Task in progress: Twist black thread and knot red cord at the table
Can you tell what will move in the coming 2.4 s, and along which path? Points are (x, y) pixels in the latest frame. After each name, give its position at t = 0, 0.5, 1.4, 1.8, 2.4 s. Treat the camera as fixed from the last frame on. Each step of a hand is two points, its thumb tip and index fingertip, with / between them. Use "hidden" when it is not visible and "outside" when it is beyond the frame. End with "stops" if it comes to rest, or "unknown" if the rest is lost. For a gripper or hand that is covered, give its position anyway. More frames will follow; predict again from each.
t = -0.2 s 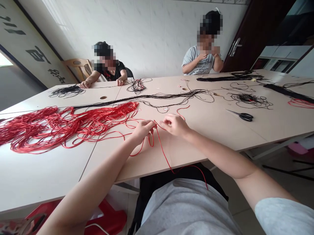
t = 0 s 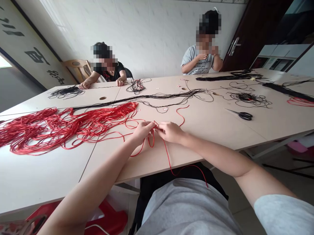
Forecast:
right hand: (157, 131)/(160, 133) (157, 131)/(160, 135) (160, 128)/(158, 130) (163, 125)/(162, 126) (162, 126)/(159, 126)

